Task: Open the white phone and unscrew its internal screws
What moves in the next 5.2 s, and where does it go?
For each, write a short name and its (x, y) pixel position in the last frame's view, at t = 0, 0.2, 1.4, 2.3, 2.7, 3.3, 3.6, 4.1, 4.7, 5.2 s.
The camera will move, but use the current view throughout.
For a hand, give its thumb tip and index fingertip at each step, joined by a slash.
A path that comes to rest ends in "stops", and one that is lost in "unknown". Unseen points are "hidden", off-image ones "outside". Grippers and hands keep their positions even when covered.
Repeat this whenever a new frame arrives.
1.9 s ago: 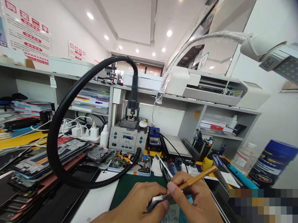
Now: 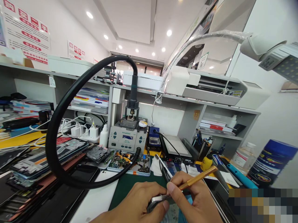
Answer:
left hand: (164, 205)/(172, 199) (164, 206)/(172, 200) (165, 205)/(171, 201) (164, 206)/(170, 205) (164, 206)/(170, 208) (166, 205)/(171, 205) (165, 203)/(171, 202) stops

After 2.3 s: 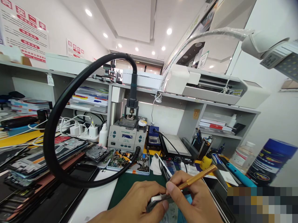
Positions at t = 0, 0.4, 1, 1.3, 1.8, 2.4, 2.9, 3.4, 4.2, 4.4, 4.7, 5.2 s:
white phone: (161, 199) (160, 199) (161, 200) (161, 200) (161, 199) (161, 199) (161, 200) (166, 197) (162, 197) (163, 196) (168, 196) (169, 196)
gold-handled craft knife: (191, 180) (191, 181) (192, 181) (191, 180) (191, 181) (192, 180) (192, 180) (195, 177) (190, 183) (191, 185) (189, 172) (189, 172)
left hand: (164, 205)/(170, 204) (164, 205)/(169, 207) (165, 204)/(170, 204) (164, 202)/(171, 201) (164, 205)/(170, 203) (166, 205)/(172, 203) (164, 205)/(171, 201) (165, 201)/(171, 200) (171, 200)/(173, 202) (168, 196)/(172, 199) stops
right hand: (169, 181)/(170, 196) (168, 181)/(170, 196) (168, 181)/(170, 196) (169, 182)/(170, 196) (169, 183)/(170, 197) (169, 182)/(171, 197) (169, 182)/(171, 196) (171, 175)/(171, 186) (169, 184)/(170, 194) (170, 183)/(168, 192) (171, 176)/(172, 186) (172, 177)/(175, 186)

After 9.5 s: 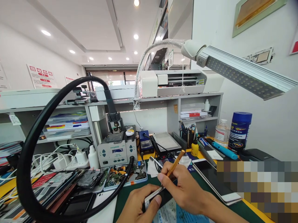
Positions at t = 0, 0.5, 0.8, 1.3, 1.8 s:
gold-handled craft knife: (172, 169) (176, 156) (174, 147) hidden hidden
left hand: (162, 196)/(166, 197) (163, 195)/(165, 201) (164, 195)/(164, 204) (165, 196)/(168, 198) (164, 196)/(168, 197)
right hand: (160, 174)/(166, 184) (162, 158)/(166, 169) (166, 148)/(167, 159) (161, 160)/(160, 155) (161, 162)/(158, 165)

